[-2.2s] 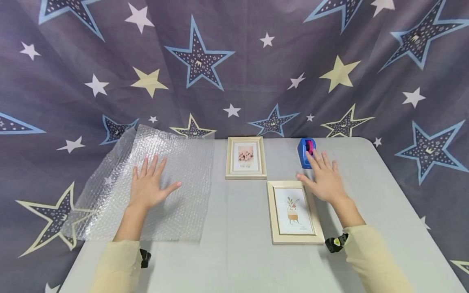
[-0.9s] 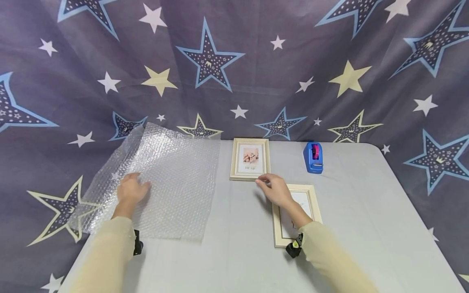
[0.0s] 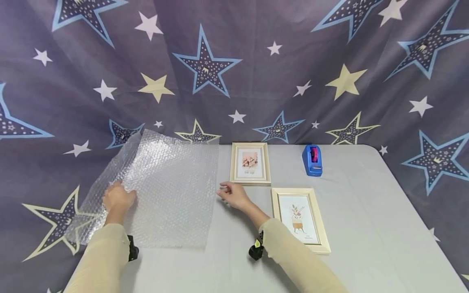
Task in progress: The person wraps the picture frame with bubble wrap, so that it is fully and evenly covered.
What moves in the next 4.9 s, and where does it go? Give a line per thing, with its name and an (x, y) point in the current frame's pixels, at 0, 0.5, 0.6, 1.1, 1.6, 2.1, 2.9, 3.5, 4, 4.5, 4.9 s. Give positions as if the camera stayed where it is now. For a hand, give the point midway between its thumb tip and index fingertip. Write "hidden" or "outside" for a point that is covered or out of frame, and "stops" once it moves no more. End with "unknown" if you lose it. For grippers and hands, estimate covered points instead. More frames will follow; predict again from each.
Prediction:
clear bubble wrap sheet: (166, 191) (168, 191) (168, 191) (173, 189) (179, 191) (185, 194) (189, 195) stops
left hand: (123, 186) (122, 186) (121, 186) (120, 184) (130, 168) (140, 168) (144, 172) (144, 173) (161, 167) (212, 174) (251, 190)
right hand: (215, 188) (209, 190) (209, 190) (212, 195) (213, 210) (214, 218) (217, 216) (219, 212) (243, 204) (284, 196) (309, 199)

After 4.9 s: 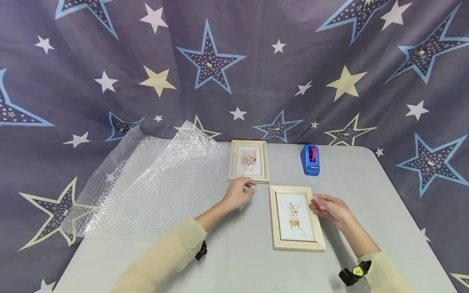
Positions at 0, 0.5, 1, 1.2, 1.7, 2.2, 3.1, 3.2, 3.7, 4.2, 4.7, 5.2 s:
wooden picture frame with vase print: (296, 217) (296, 217) (295, 216) (293, 213) (291, 207) (289, 199) (263, 184) (258, 183) (228, 178) (200, 176) (185, 180) (187, 184)
left hand: (250, 187) (265, 200) (266, 201) (266, 198) (264, 195) (262, 187) (234, 175) (229, 175) (200, 171) (172, 170) (158, 175) (163, 179)
right hand: (307, 197) (310, 206) (310, 210) (310, 208) (307, 202) (306, 195) (278, 180) (273, 178) (247, 175) (218, 171) (202, 176) (204, 182)

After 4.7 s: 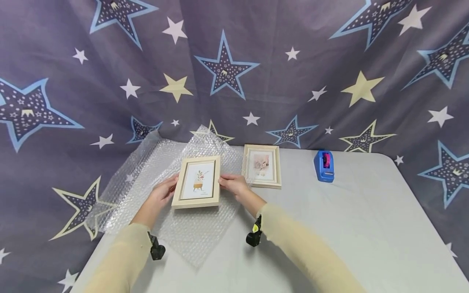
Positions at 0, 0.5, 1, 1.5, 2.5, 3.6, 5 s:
left hand: (174, 176) (178, 180) (179, 181) (178, 182) (178, 182) (171, 192) (165, 219)
right hand: (215, 178) (216, 184) (216, 185) (217, 186) (217, 185) (219, 193) (220, 216)

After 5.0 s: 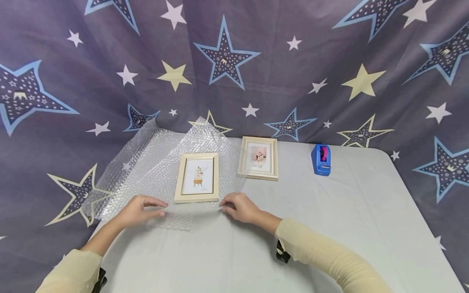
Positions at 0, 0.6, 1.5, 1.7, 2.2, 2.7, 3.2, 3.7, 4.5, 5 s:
left hand: (162, 209) (163, 192) (169, 188) (168, 189) (183, 185) (185, 195) (187, 198) (187, 199) (188, 199) (191, 201)
right hand: (217, 208) (213, 191) (215, 186) (215, 186) (215, 186) (215, 187) (220, 182) (238, 173) (240, 165) (234, 145)

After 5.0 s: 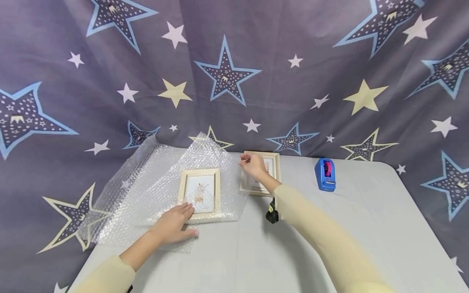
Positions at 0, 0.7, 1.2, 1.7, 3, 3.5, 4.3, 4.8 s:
right hand: (235, 160) (230, 160) (224, 161) (219, 165) (214, 176) (207, 174) (206, 175) (204, 171)

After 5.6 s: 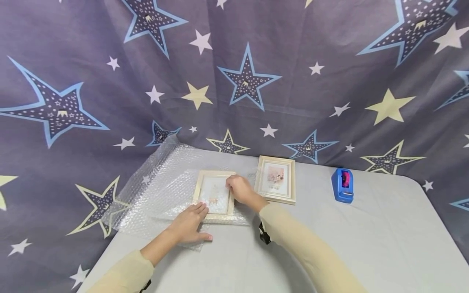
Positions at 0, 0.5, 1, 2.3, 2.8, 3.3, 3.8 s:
left hand: (206, 221) (204, 212) (205, 211) (208, 206) stops
right hand: (226, 187) (226, 192) (226, 191) (260, 174) (267, 184) (251, 192) (227, 188)

